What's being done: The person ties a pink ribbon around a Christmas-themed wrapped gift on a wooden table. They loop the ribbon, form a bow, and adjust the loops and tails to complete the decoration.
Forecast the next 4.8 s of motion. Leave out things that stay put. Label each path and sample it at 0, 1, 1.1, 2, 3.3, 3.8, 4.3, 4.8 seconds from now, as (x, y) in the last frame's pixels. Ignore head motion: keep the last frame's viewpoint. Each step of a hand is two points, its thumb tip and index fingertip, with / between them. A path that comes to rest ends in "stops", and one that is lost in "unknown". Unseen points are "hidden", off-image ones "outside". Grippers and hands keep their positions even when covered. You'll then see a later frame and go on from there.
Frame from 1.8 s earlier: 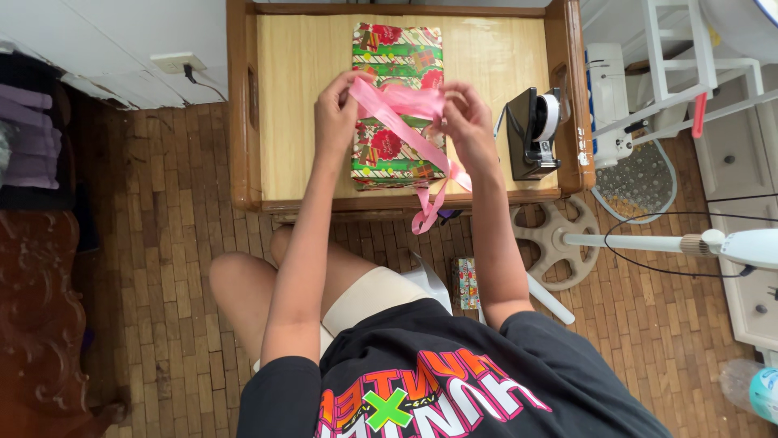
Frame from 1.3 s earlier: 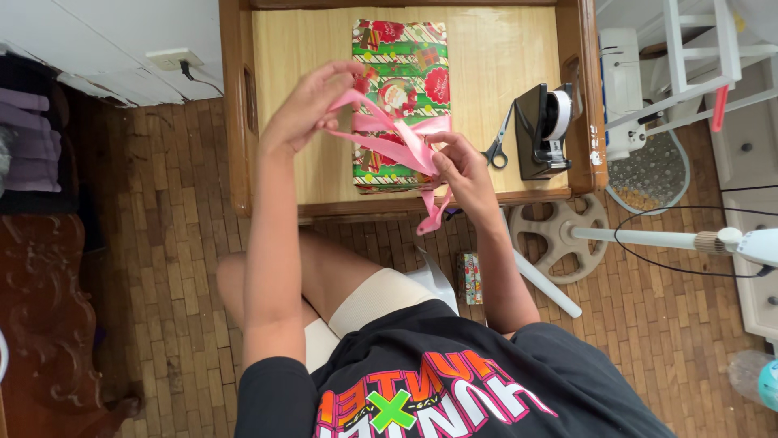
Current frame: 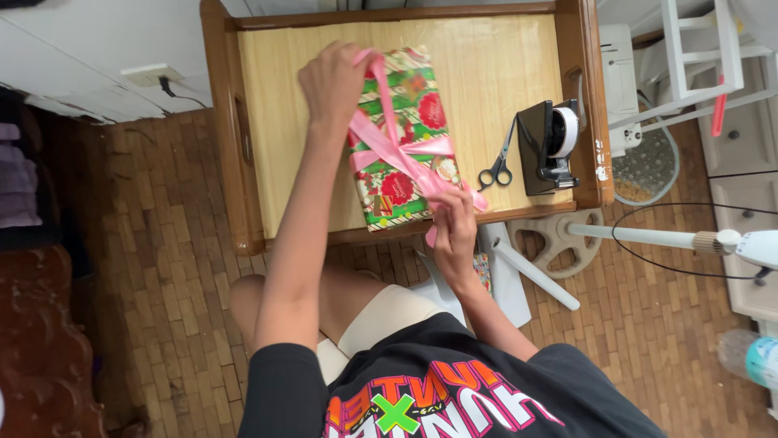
Christmas-paper wrapped gift box: (402, 137) (390, 146) (391, 147) (386, 143) (379, 137) (348, 144) (328, 147) (327, 152)
pink satin ribbon: (399, 151) (404, 151) (405, 152) (389, 151) (412, 151) (382, 154) (363, 156) (363, 159)
left hand: (372, 51)/(360, 57) (292, 157)/(296, 155) (289, 162)/(296, 156) (443, 151)/(450, 143) (449, 206)/(453, 158) (432, 209)/(423, 159) (415, 206)/(401, 162) (401, 206)/(435, 177)
right hand: (439, 208)/(431, 198) (469, 152)/(473, 143) (472, 153)/(474, 144) (474, 157)/(481, 150) (468, 159)/(456, 149) (438, 145)/(414, 156) (421, 145)/(407, 141) (429, 158)/(416, 143)

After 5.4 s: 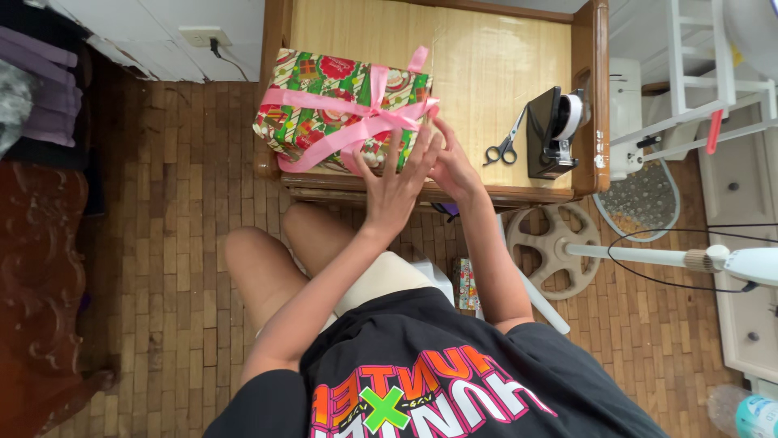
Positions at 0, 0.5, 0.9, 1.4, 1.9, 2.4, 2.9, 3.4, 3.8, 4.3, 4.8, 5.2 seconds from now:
Christmas-paper wrapped gift box: (345, 111) (348, 124) (348, 124) (346, 124) (350, 139) (376, 152) (384, 155) (392, 155) (383, 126) (373, 97) (400, 155) (393, 144)
pink satin ribbon: (373, 114) (374, 131) (372, 135) (363, 146) (351, 162) (371, 177) (377, 180) (384, 173) (372, 154) (373, 122) (392, 179) (386, 170)
left hand: (412, 168)/(437, 136) (408, 182)/(419, 154) (405, 190)/(416, 165) (381, 207)/(389, 190) (343, 220)/(364, 209) (359, 235)/(374, 226) (368, 248)/(381, 238) (370, 237)/(387, 230) (367, 232)/(378, 222) (370, 196)/(383, 187) (377, 240)/(393, 233) (373, 231)/(385, 223)
right hand: (428, 148)/(434, 116) (420, 171)/(438, 137) (414, 181)/(434, 147) (440, 136)/(430, 137) (325, 54)/(313, 70) (370, 68)/(358, 73) (378, 78)/(380, 73) (396, 88)/(397, 82) (402, 132)/(398, 122) (426, 172)/(422, 162) (410, 130)/(412, 119) (410, 131)/(413, 120)

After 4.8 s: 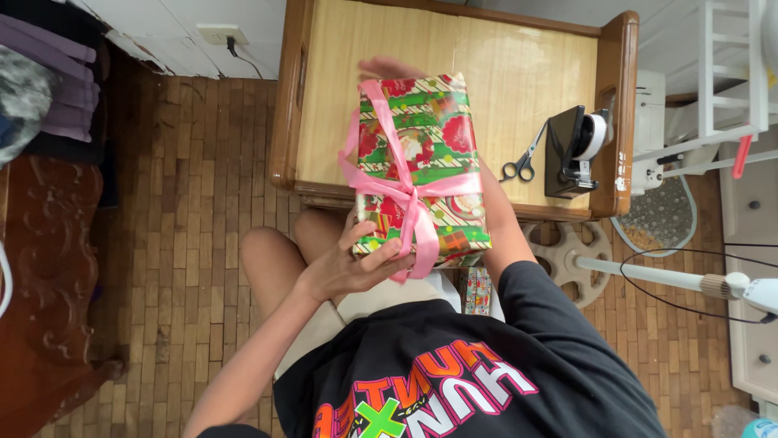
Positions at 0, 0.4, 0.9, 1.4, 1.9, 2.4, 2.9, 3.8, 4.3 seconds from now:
Christmas-paper wrapped gift box: (419, 169) (414, 159) (420, 155) (408, 116) (420, 102) (393, 89) (403, 98) (411, 113) (410, 112)
pink satin ribbon: (410, 192) (404, 184) (411, 177) (388, 128) (401, 114) (375, 124) (409, 152) (426, 139) (419, 126)
left hand: (394, 257)/(412, 253) (391, 247)/(404, 242) (393, 241)/(411, 235) (389, 221)/(403, 198) (406, 213)/(415, 190) (389, 184)/(395, 140) (410, 186)/(422, 148) (446, 188)/(453, 173) (353, 83)/(349, 51)
right hand: (428, 141)/(430, 130) (429, 143)/(432, 132) (428, 143)/(431, 132) (428, 142)/(431, 133) (424, 145)/(426, 137) (449, 197)/(446, 191) (443, 220)/(438, 224) (443, 153)/(436, 160) (428, 140)/(426, 149)

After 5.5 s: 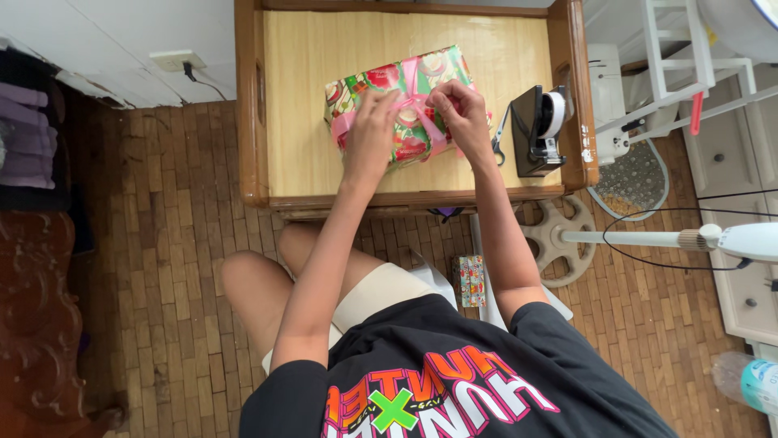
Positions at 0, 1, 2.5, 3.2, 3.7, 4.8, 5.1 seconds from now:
pink satin ribbon: (412, 102) (403, 105) (403, 108) (406, 108) (404, 101) (394, 110) (397, 110)
left hand: (397, 108)/(399, 89) (396, 110)/(393, 85) (407, 103)/(412, 98) (404, 110)/(405, 103) (401, 102)/(403, 91) (394, 99)/(394, 91) (393, 98)/(392, 90)
right hand: (434, 94)/(433, 100) (411, 101)/(398, 84) (415, 112)/(406, 114) (415, 97)/(412, 92) (407, 99)/(407, 80) (403, 110)/(401, 102) (402, 118)/(402, 108)

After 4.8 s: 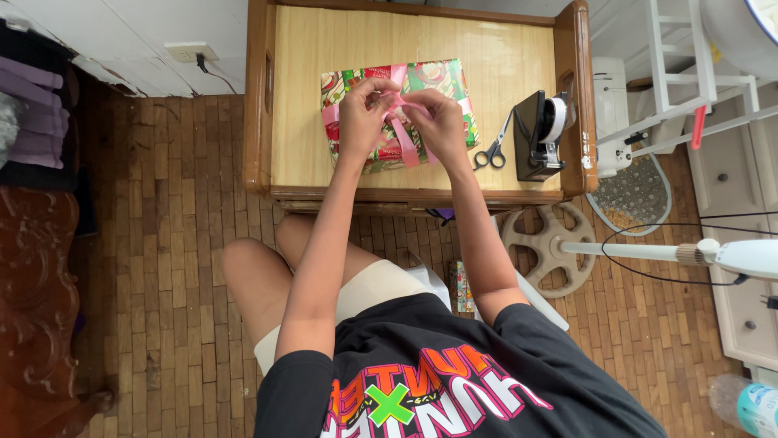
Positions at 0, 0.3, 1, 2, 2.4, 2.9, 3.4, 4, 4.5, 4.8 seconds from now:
left hand: (396, 96)/(397, 88) (396, 95)/(396, 87) (367, 108)/(377, 105) (376, 122)/(389, 100) (376, 105)/(373, 83) (393, 105)/(389, 64) (396, 107)/(389, 83) (393, 103)/(391, 86) (394, 101)/(388, 100) (374, 96)/(370, 98)
right hand: (405, 108)/(403, 100) (404, 115)/(404, 105) (428, 103)/(430, 100) (398, 89)/(405, 81) (379, 116)/(381, 95) (403, 91)/(397, 89) (400, 107)/(395, 99) (397, 104)/(396, 90) (404, 108)/(406, 107) (416, 122)/(416, 122)

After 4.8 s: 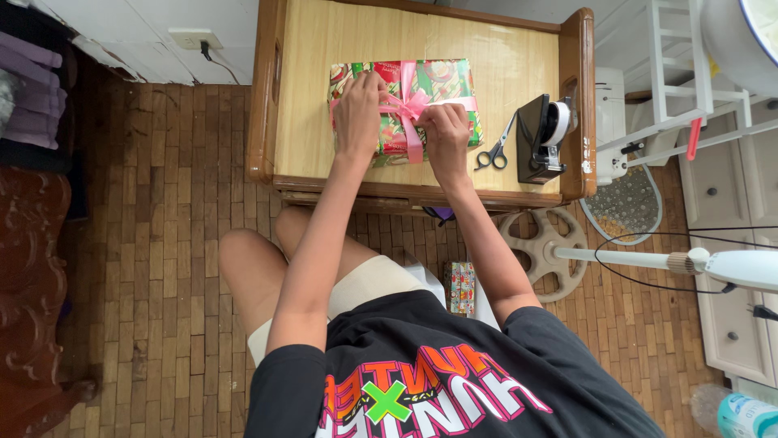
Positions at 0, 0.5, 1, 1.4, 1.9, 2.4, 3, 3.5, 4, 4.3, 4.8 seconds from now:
left hand: (382, 90)/(379, 92) (375, 82)/(373, 78) (392, 88)/(387, 90) (390, 92)/(385, 92) (388, 95)/(385, 95) (387, 95)/(383, 98) (394, 115)/(379, 105) (383, 116)/(386, 109) (381, 105)/(381, 96) (378, 110)/(379, 101) (316, 120)/(308, 104)
right hand: (423, 118)/(424, 117) (435, 108)/(443, 106) (416, 122)/(424, 121) (420, 112)/(430, 100) (421, 113)/(421, 109) (422, 114)/(423, 100) (465, 100)/(466, 89) (419, 141)/(420, 117) (405, 126)/(422, 91) (421, 135)/(425, 107) (474, 104)/(483, 86)

